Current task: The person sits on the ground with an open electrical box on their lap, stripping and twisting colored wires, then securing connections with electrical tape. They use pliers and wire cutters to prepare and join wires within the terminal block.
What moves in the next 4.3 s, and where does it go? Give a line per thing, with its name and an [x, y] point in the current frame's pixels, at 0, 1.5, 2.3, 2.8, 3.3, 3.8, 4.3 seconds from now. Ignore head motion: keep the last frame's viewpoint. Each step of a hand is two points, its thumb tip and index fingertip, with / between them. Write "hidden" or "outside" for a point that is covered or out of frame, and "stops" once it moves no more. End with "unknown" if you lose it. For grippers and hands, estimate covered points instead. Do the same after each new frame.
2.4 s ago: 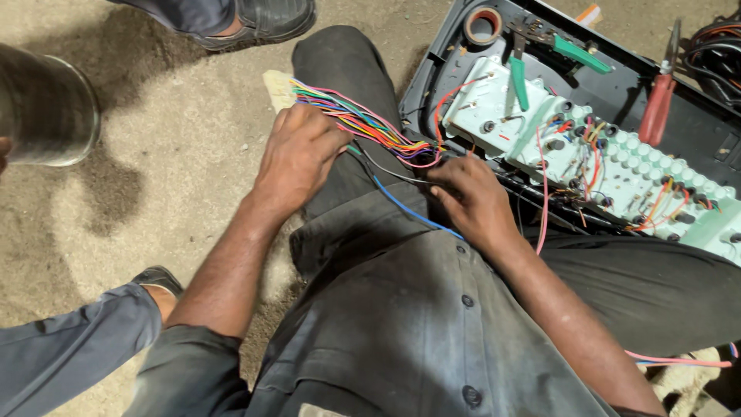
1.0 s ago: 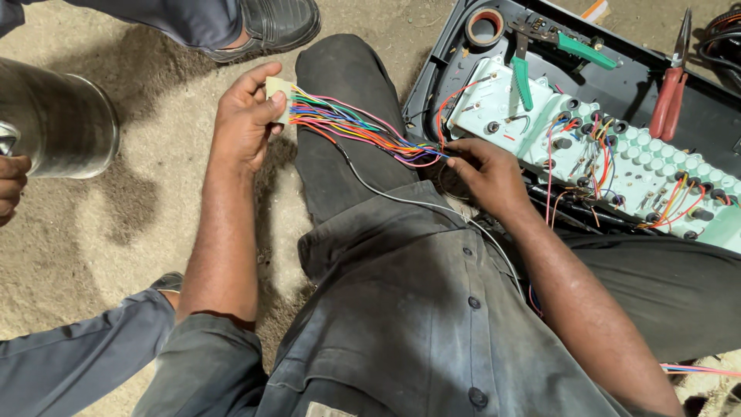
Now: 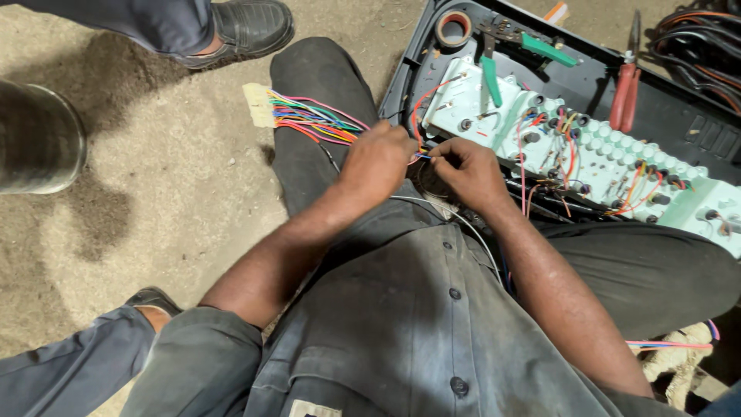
green-handled wire stripper: [506, 49] [469, 210] [460, 187] [504, 195] [490, 64] [502, 67] [502, 67]
red-handled long-nose pliers: [628, 79] [628, 79] [628, 79] [628, 79] [628, 79] [627, 76] [481, 172]
left hand: [409, 152]/[412, 148] [427, 155]/[422, 151] [426, 150]/[427, 144] [413, 152]/[412, 144] [409, 149]/[404, 141] [405, 149]/[401, 141] [404, 141]/[406, 134]
right hand: [437, 161]/[436, 155] [476, 238]/[479, 188] [456, 212]/[460, 188] [500, 234]/[489, 188] [468, 86]/[519, 56] [606, 92]/[629, 87] [468, 199]/[458, 195]

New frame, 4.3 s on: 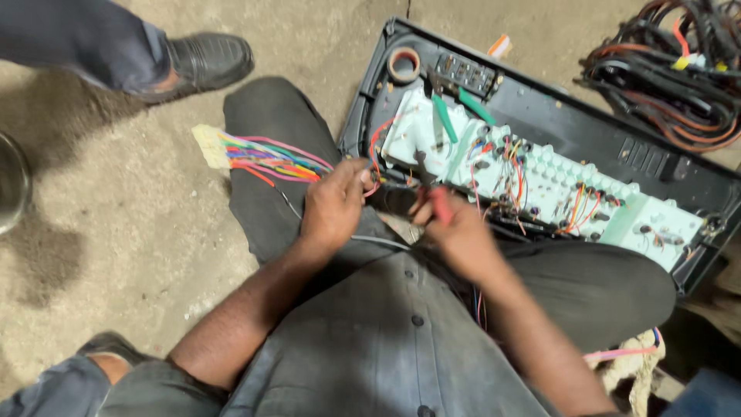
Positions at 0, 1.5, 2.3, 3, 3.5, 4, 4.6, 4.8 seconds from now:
red-handled long-nose pliers: [437, 199] [388, 201] [374, 212] [564, 118] [561, 103] stops
left hand: [362, 172]/[365, 164] [369, 185]/[369, 186] [337, 175]/[333, 193] [370, 175]/[367, 169] [363, 184]/[357, 180] [370, 195]/[370, 191] [377, 192]/[382, 186] [378, 192]/[382, 190]
right hand: [429, 223]/[419, 220] [400, 222]/[397, 199] [395, 229]/[370, 219] [544, 132]/[582, 133] [372, 181]/[375, 174] [397, 180]/[395, 188] [394, 194]/[386, 197] [392, 195]/[383, 197]

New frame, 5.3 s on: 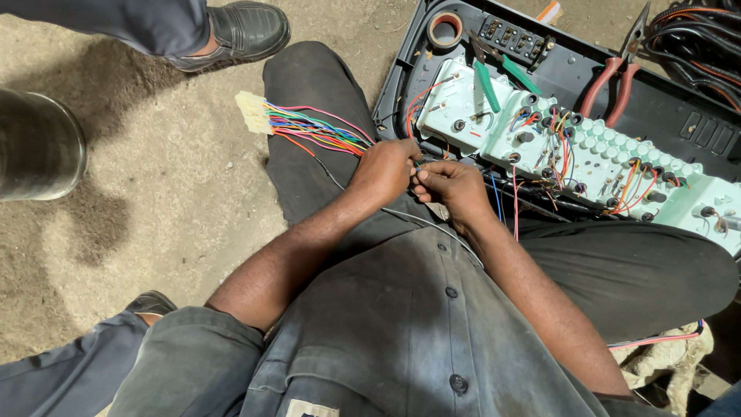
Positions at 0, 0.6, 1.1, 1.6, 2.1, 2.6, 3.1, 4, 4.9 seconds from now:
left hand: [414, 168]/[415, 161] [416, 164]/[423, 158] [417, 160]/[419, 150] [413, 158]/[420, 147] [415, 155]/[419, 149] [413, 155]/[418, 147] stops
right hand: [422, 174]/[417, 173] [426, 165]/[421, 175] [427, 176]/[429, 165] [428, 179]/[432, 168] [434, 163]/[426, 173] [431, 163]/[430, 167] [430, 175]/[436, 170] [432, 159]/[424, 165] [431, 155]/[424, 162]

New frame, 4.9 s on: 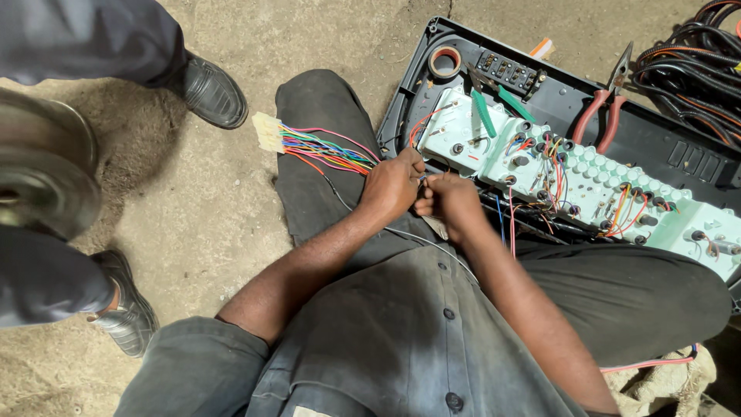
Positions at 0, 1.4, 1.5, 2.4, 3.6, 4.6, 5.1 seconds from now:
multicolored wire harness with cream connector: [343, 155] [337, 144] [337, 143] [358, 154] [353, 153] [347, 152] [346, 150]
left hand: [414, 175]/[416, 165] [406, 159]/[408, 134] [401, 167]/[400, 140] [356, 159]/[359, 144] [348, 122]/[344, 107] [276, 117]/[265, 97] [269, 113]/[279, 127]
right hand: [431, 177]/[424, 183] [421, 171]/[414, 165] [425, 164]/[420, 162] [423, 156]/[417, 161] [418, 205]/[402, 189] [404, 194]/[400, 210] [419, 194]/[415, 196]

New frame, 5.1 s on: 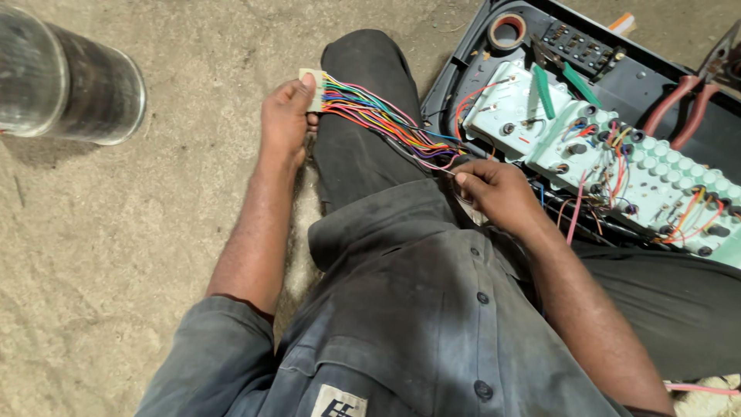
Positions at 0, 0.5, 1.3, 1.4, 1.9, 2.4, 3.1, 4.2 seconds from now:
multicolored wire harness with cream connector: [386, 120] [389, 119] [371, 107] [381, 111] [382, 113] [381, 114] [378, 113] [372, 112]
left hand: [312, 74]/[320, 91] [313, 73]/[318, 93] [442, 113]/[446, 103] [460, 117]/[471, 107] [482, 127]/[466, 121] [453, 95]/[449, 87] [471, 106]/[465, 110] [464, 105]/[463, 91]
right hand: [457, 176]/[453, 177] [455, 127]/[463, 135] [466, 153]/[466, 143] [466, 150]/[464, 144] [466, 153]/[466, 149] [465, 148]/[460, 142] [466, 155]/[466, 149] [485, 182]/[482, 178]

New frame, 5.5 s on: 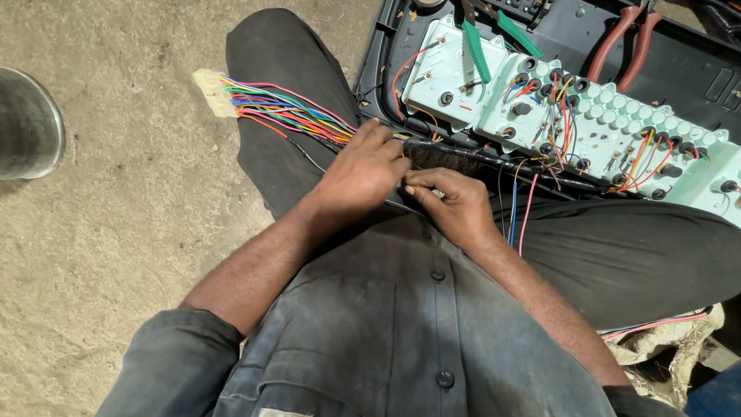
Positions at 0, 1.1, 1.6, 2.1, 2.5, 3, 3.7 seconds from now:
multicolored wire harness with cream connector: [308, 117] [313, 115] [312, 110] [314, 103] stops
left hand: [397, 177]/[398, 169] [366, 181]/[366, 175] [352, 147]/[350, 140] [351, 139]/[350, 132] [342, 141]/[340, 130] [238, 86]/[208, 63] [233, 63]/[218, 43]
right hand: [411, 190]/[412, 180] [396, 155]/[397, 142] [372, 198]/[370, 185] [384, 149]/[383, 131] [382, 145]/[383, 136] [379, 149]/[378, 138] [383, 149]/[386, 141]

